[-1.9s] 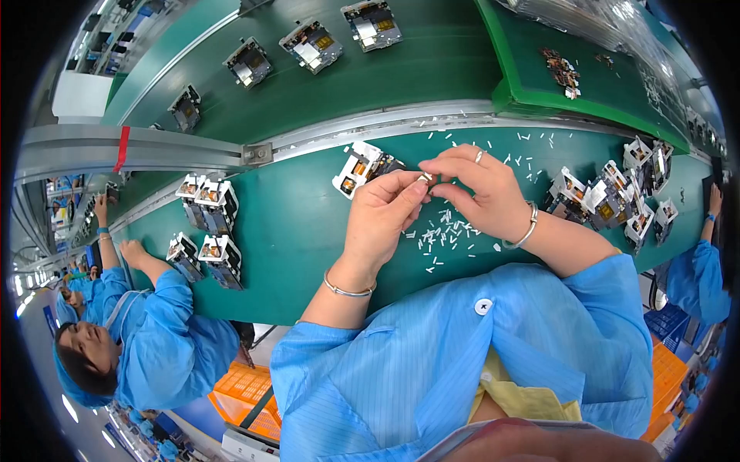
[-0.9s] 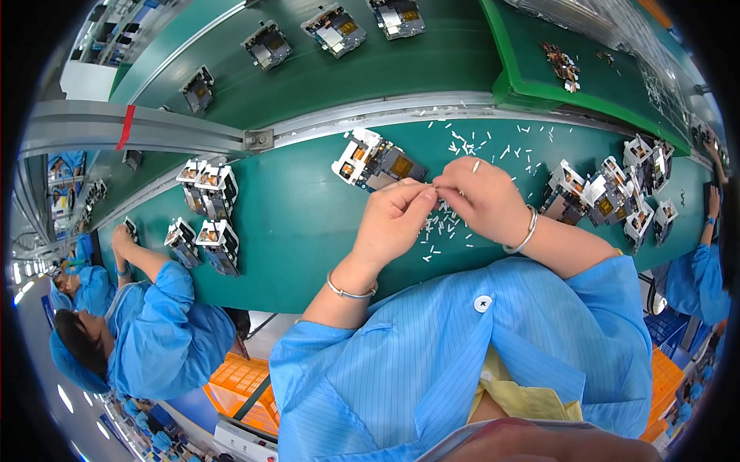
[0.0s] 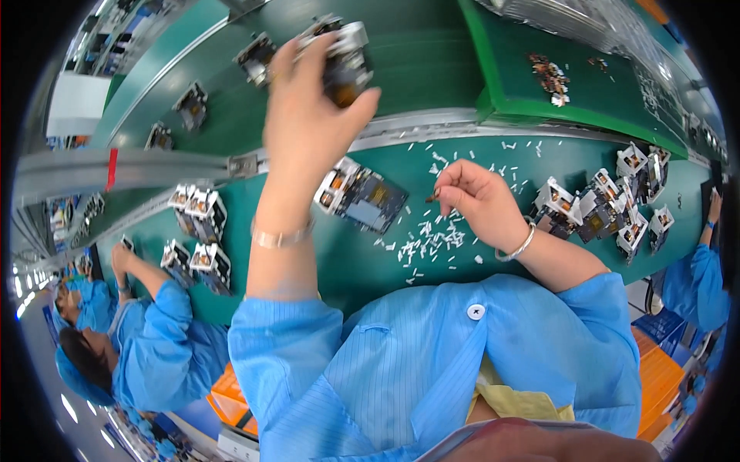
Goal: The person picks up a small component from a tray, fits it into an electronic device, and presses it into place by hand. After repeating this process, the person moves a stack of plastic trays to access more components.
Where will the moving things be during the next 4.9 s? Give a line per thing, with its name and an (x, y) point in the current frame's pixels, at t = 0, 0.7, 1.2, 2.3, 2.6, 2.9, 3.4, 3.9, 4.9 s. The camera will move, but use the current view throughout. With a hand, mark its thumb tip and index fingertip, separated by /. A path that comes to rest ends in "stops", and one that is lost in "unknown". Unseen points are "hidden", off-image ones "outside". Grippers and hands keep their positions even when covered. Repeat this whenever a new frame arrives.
white-framed electronic device: (360, 195) (354, 216) (345, 223) (355, 224) (332, 100) (387, 48) stops
white-framed electronic device: (343, 66) (252, 229) stops
white-framed electronic device: (257, 58) (257, 58) (257, 58) (257, 58) (257, 58) (308, 30) (284, 60) (368, 204) (359, 206)
small flex-cable component: (434, 198) (374, 202) (367, 206) hidden hidden hidden hidden hidden hidden
small flex-cable component: hidden hidden hidden hidden hidden hidden (501, 41) (458, 129) (440, 171)
left hand: (366, 94)/(333, 37) (360, 217)/(338, 184) (369, 216)/(344, 183) (365, 202)/(346, 169) (318, 103)/(297, 87) (328, 46)/(302, 30) (270, 69)/(263, 71) (346, 223)/(336, 211) (431, 176)/(431, 165)
right hand: (439, 193)/(439, 191) (383, 202)/(383, 197) (378, 201)/(373, 198) (388, 203)/(374, 178) (518, 119)/(517, 107) (565, 76)/(564, 71) (503, 44)/(508, 41) (459, 125)/(461, 117) (450, 166)/(439, 163)

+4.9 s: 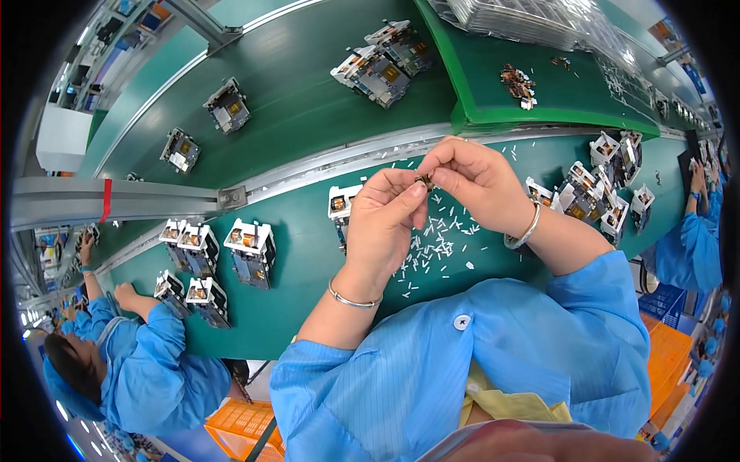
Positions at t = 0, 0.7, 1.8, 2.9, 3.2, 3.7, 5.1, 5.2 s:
white-framed electronic device: (347, 215) (347, 215) (347, 215) (347, 215) (355, 222) (353, 226) (364, 217) (366, 189)
small flex-cable component: (425, 181) (422, 200) (422, 222) (395, 224) (378, 217) (372, 214) hidden hidden
left hand: (417, 186)/(417, 177) (413, 204)/(410, 192) (418, 228)/(417, 218) (358, 244)/(331, 207) (373, 234)/(350, 193) (373, 224)/(353, 191) (366, 213)/(353, 185) (356, 191)/(341, 163)
right hand: (435, 175)/(424, 173) (424, 207)/(419, 192) (435, 220)/(434, 216) (398, 228)/(397, 222) (392, 217)/(383, 214) (385, 212)/(379, 209) (394, 219)/(384, 186) (423, 208)/(409, 164)

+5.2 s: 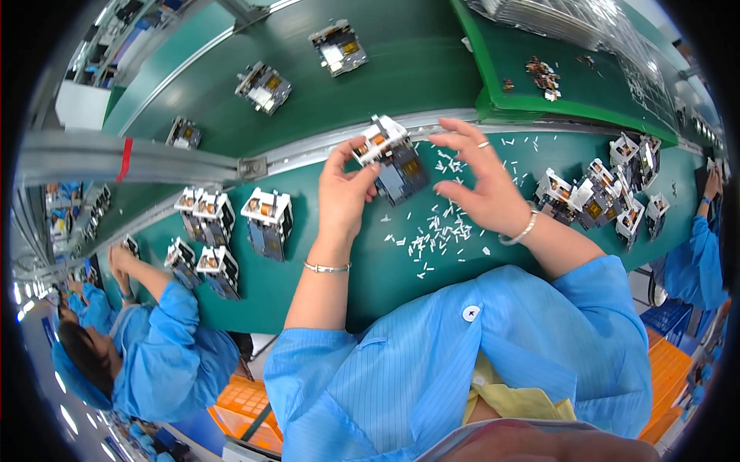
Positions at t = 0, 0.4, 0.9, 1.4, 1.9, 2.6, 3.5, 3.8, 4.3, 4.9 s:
white-framed electronic device: (391, 159) (421, 47) stops
white-framed electronic device: (338, 47) (338, 47) (339, 71) (386, 167) (386, 167) (386, 167) (377, 177) (377, 179) (383, 178) (411, 73)
small flex-cable component: (508, 84) (508, 84) (503, 115) (429, 200) (419, 199) (421, 203) (382, 169) hidden hidden hidden
left hand: (378, 168)/(364, 140) (367, 40)/(368, 17) (328, 62)/(313, 55) (426, 211)/(421, 202) (415, 200)/(418, 204) (417, 207)/(421, 213) (386, 183)/(368, 150) (386, 179)/(369, 150) (384, 178)/(369, 151) (385, 79)/(368, 61)
right hand: (444, 187)/(433, 142) (535, 102)/(530, 84) (506, 123)/(504, 105) (435, 203)/(427, 192) (432, 208)/(433, 198) (428, 216)/(429, 204) (401, 172)/(390, 163) (399, 170)/(389, 162) (396, 169)/(390, 146) (526, 92)/(525, 81)

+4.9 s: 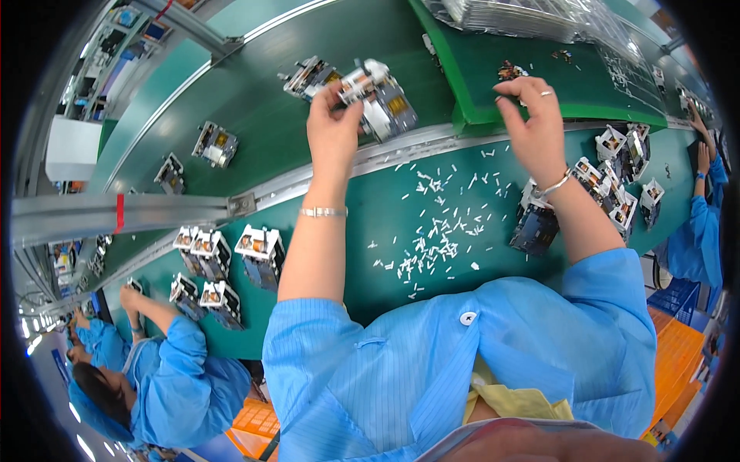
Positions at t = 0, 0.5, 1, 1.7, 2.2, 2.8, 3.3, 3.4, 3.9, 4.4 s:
white-framed electronic device: (379, 100) (398, 85) stops
white-framed electronic device: (310, 79) (328, 86) (345, 192) (343, 206) (343, 206) (343, 206) (343, 206) (343, 206) (343, 206) (350, 206)
small flex-cable component: hidden (494, 67) (500, 68) (422, 197) (410, 213) (410, 232) (401, 246) (398, 248) (384, 219) (356, 198)
left hand: (361, 103)/(343, 86) (322, 82)/(307, 71) (334, 194)/(328, 167) (417, 206)/(409, 195) (403, 223)/(402, 213) (409, 241)/(405, 233) (400, 250)/(386, 224) (400, 254)/(382, 225) (359, 240)/(341, 215) (361, 223)/(341, 184)
right hand: (503, 101)/(501, 90) (499, 63)/(499, 57) (506, 63)/(511, 64) (431, 203)/(434, 191) (428, 214)/(430, 210) (436, 218)/(435, 211) (412, 246)/(406, 239) (410, 250)/(403, 244) (393, 221)/(389, 216) (367, 198)/(364, 194)

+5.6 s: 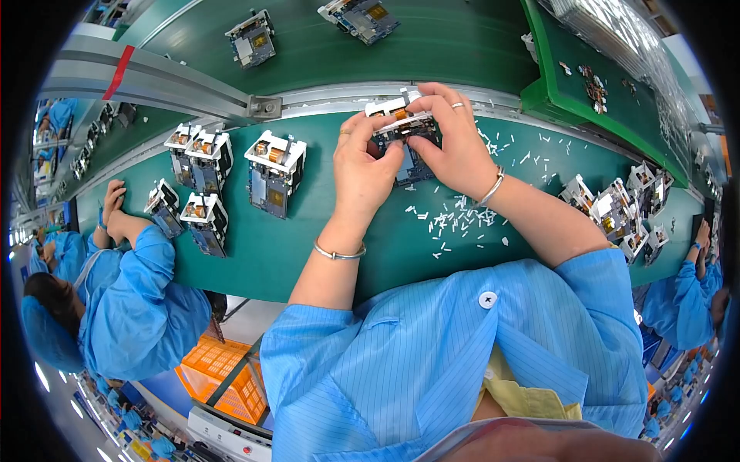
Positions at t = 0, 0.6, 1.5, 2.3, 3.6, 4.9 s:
white-framed electronic device: (405, 137) (443, 121) (531, 38) stops
white-framed electronic device: (360, 16) (360, 16) (372, 39) (418, 145) (438, 148) (434, 147)
small flex-cable component: (565, 68) (565, 68) (528, 107) (456, 185) (453, 151) (433, 140)
left hand: (397, 143)/(391, 117) (405, 128)/(400, 107) (370, 27)/(351, 12) (449, 190)/(448, 188) (415, 167)/(414, 122) (424, 148)/(417, 120)
right hand: (419, 133)/(418, 110) (456, 144)/(461, 105) (537, 112)/(547, 111) (464, 186)/(469, 178) (458, 153)/(463, 149) (442, 145)/(443, 135)

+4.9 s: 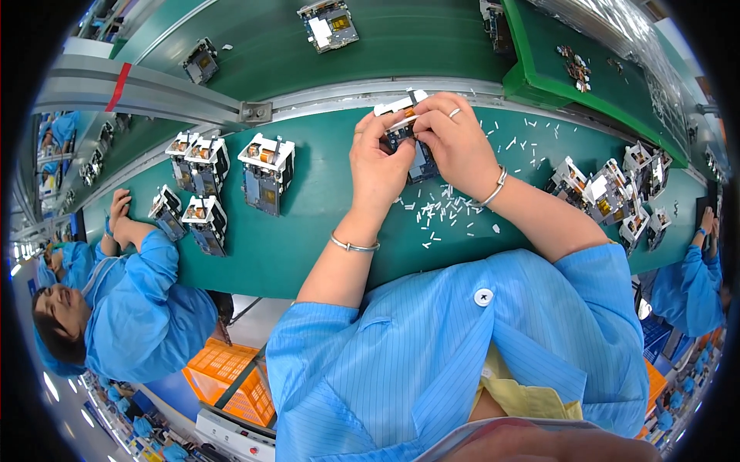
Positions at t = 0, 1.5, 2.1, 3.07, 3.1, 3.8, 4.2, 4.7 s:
white-framed electronic device: (409, 136) (487, 22) stops
white-framed electronic device: (328, 23) (362, 22) (378, 109) (399, 136) stops
small flex-cable component: hidden hidden (474, 144) (437, 162) (437, 163) (450, 183) (448, 183) (425, 177)
left hand: (408, 142)/(400, 115) (359, 9)/(341, 1) (348, 121)/(349, 110) (426, 164)/(436, 162) (427, 163)/(436, 162) (438, 183)/(448, 179) (442, 183)/(445, 179) (417, 180)/(427, 182)
right hand: (424, 137)/(423, 126) (554, 45)/(552, 44) (479, 138)/(472, 139) (453, 170)/(450, 159) (455, 169)/(452, 157) (464, 187)/(468, 180) (457, 194)/(467, 176) (436, 182)/(433, 173)

